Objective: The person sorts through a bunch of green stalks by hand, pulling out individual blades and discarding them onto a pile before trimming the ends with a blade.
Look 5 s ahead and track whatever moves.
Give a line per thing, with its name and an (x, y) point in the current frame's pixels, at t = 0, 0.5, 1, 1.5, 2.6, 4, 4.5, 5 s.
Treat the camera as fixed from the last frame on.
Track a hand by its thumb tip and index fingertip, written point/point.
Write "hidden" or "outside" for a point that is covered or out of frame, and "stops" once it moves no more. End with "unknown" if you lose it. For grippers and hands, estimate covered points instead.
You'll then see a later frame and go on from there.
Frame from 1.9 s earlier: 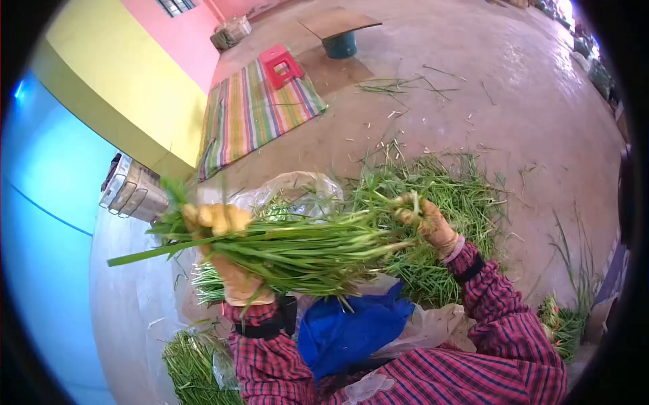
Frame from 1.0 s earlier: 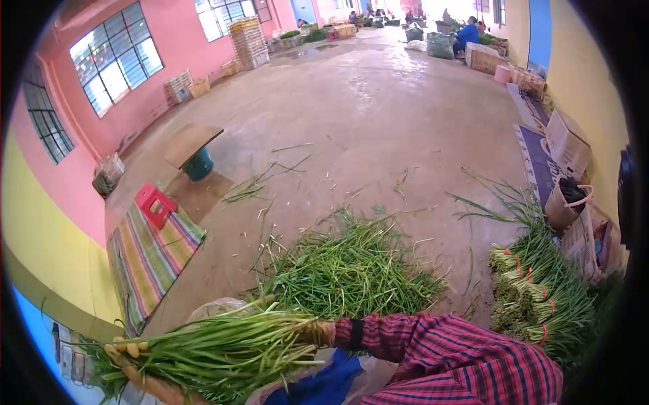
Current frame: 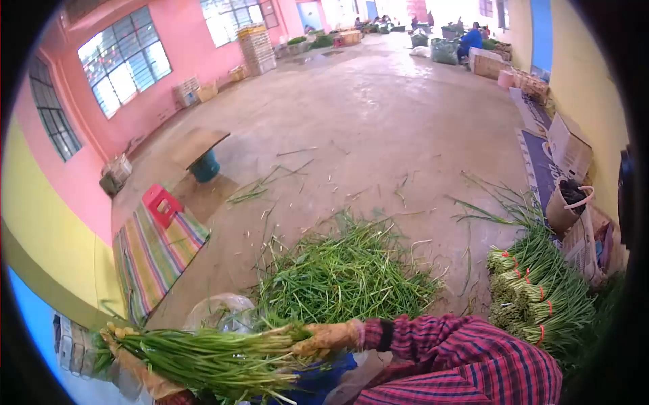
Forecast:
bunch of green chives: (203, 359) (185, 356) (187, 352) (228, 362) (218, 369) (207, 385) (196, 358) (188, 354)
handful of loose chive blades: (302, 342) (369, 313) (268, 353) (327, 336) (261, 340) (336, 313) (285, 343) (288, 347)
left hand: (111, 334)/(111, 326) (105, 348)/(104, 340) (102, 355)/(110, 345) (149, 378)/(157, 376) (160, 388)/(191, 395) (133, 396)/(142, 401) (117, 337)/(130, 334) (109, 342)/(118, 336)
right hand: (302, 352)/(283, 346) (352, 302)/(354, 309) (255, 347)/(246, 353) (317, 334)/(315, 339) (259, 365)/(245, 349) (331, 316)/(327, 321) (282, 347)/(273, 353) (278, 340)/(265, 344)

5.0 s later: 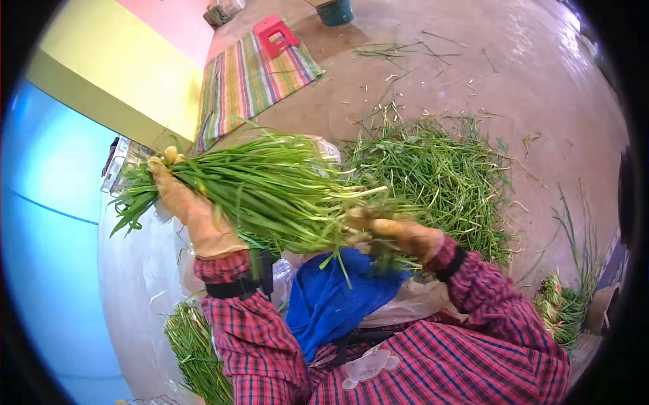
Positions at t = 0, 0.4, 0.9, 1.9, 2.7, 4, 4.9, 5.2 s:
bunch of green chives: (253, 192) (241, 201) (249, 192) (249, 198) (256, 223) (214, 229) (210, 177) (219, 189)
handful of loose chive blades: (380, 233) (382, 217) (327, 153) (341, 225) (383, 178) (412, 214) hidden hidden
left hand: (151, 160)/(168, 153) (137, 174)/(152, 165) (139, 153)/(159, 144) (131, 183)/(143, 177) (146, 220)/(166, 229) (108, 211)/(130, 221) (101, 153)/(116, 140) (114, 144)/(131, 135)
right hand: (377, 219)/(355, 215) (372, 238)/(363, 225) (301, 174)/(298, 153) (337, 217)/(332, 229) (362, 205)/(354, 188) (403, 223)/(399, 216) (356, 259)/(341, 216) (318, 207)/(307, 211)

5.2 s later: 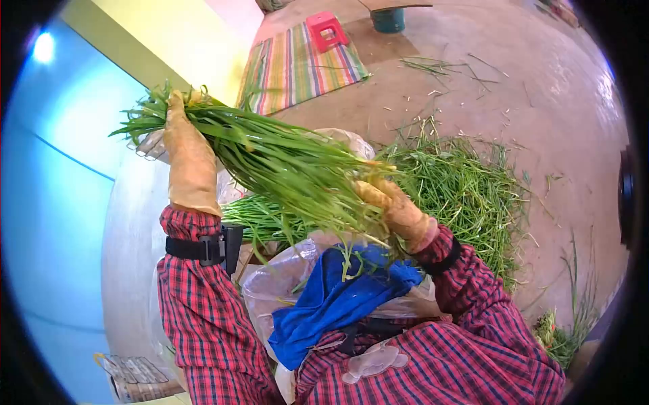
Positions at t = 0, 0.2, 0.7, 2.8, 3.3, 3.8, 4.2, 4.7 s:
bunch of green chives: (269, 157) (249, 153) (267, 151) (281, 142) (248, 183) (249, 182) (246, 180) (264, 184)
left hand: (174, 91)/(192, 87) (153, 115)/(168, 107) (172, 107)/(190, 96) (188, 112)/(203, 99) (159, 163)/(178, 154) (157, 163)/(179, 151) (158, 168)/(182, 149) (167, 164)/(186, 156)
right hand: (363, 190)/(351, 193) (397, 222)/(395, 215) (321, 184)/(315, 169) (322, 223)/(311, 218) (417, 245)/(413, 249) (361, 204)/(355, 211) (346, 242)/(340, 223) (370, 229)/(369, 231)

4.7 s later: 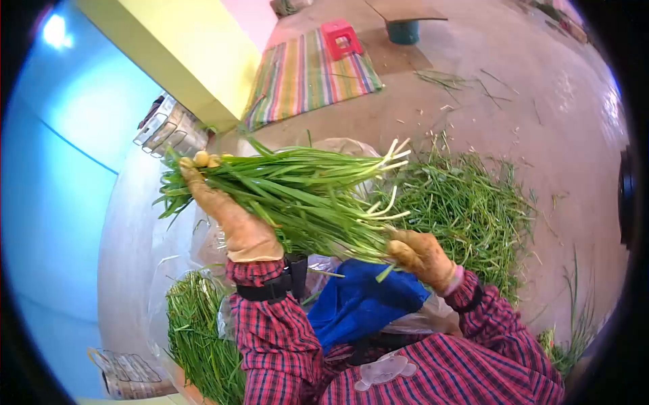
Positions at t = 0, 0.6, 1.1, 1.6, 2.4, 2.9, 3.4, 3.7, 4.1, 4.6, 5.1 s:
bunch of green chives: (289, 197) (262, 175) (253, 164) (268, 177) (440, 236) (475, 234) (399, 253) (330, 249) (368, 313) (374, 315) (375, 316)
left hand: (185, 169)/(207, 162) (149, 145)/(176, 131) (198, 144)/(224, 141) (238, 155)/(258, 150) (436, 282)/(434, 271) (405, 348)/(426, 303) (410, 306)/(419, 264) (319, 304)/(338, 280) (359, 364)/(372, 332) (366, 356)/(374, 332) (361, 342)/(372, 329)
right hand: (393, 248)/(390, 249) (418, 251)/(416, 247) (277, 198)/(268, 186) (267, 177)/(268, 183) (480, 214)/(420, 217) (468, 251)/(451, 240) (372, 330)/(369, 296) (408, 310)/(398, 278) (428, 294)/(423, 264) (424, 283)/(428, 263) (411, 301)/(416, 283)

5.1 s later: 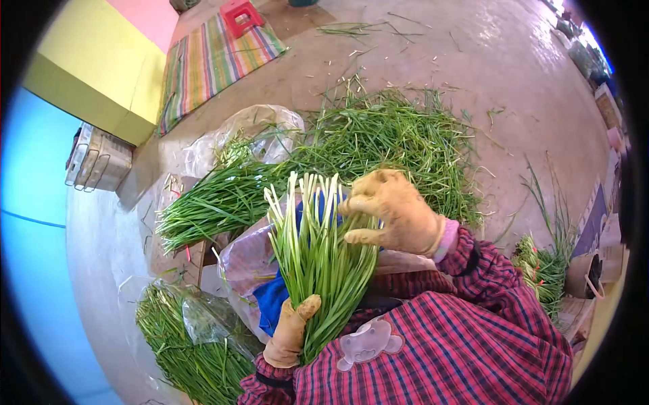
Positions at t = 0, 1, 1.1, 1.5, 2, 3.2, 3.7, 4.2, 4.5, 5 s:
bunch of green chives: (322, 265) (330, 261) (331, 258) (333, 271) (332, 263) (345, 263) (349, 258) (346, 259) (351, 258) (351, 256)
left hand: (316, 298)/(327, 280) (339, 311)/(333, 285) (342, 311)/(336, 284) (344, 311)/(333, 284) (308, 295)/(330, 276) (336, 296)/(329, 276) stops
right hand: (351, 233)/(349, 211) (431, 134)/(434, 122) (388, 162)/(385, 137) (306, 247)/(303, 237) (331, 200)/(322, 167) (318, 207)/(320, 190) (378, 128)/(372, 134) (346, 192)/(348, 192) (401, 108)/(398, 96) (373, 135)/(368, 136)

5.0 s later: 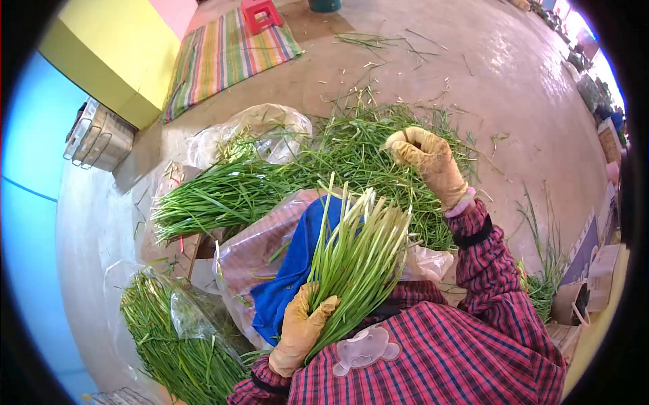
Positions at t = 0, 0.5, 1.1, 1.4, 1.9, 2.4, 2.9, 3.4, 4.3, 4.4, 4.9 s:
bunch of green chives: (357, 263) (356, 267) (353, 270) (348, 273) (343, 273) (329, 272) (317, 268) (317, 281) (318, 287) (315, 288) (320, 279)
left hand: (335, 300)/(334, 288) (331, 299)/(330, 287) (327, 296)/(328, 282) (324, 296)/(328, 287) (306, 285)/(324, 275) (310, 292)/(314, 274) (293, 286)/(305, 269) (277, 286)/(294, 275) stops
right hand: (393, 147)/(387, 147) (386, 134)/(377, 139) (336, 215)/(335, 196) (324, 231)/(325, 222) (440, 179)/(431, 168) (390, 217)/(392, 198) (334, 322)/(333, 313) (319, 260)/(322, 252) (305, 271)/(289, 256) (304, 271)/(286, 259) (302, 250)/(299, 244)

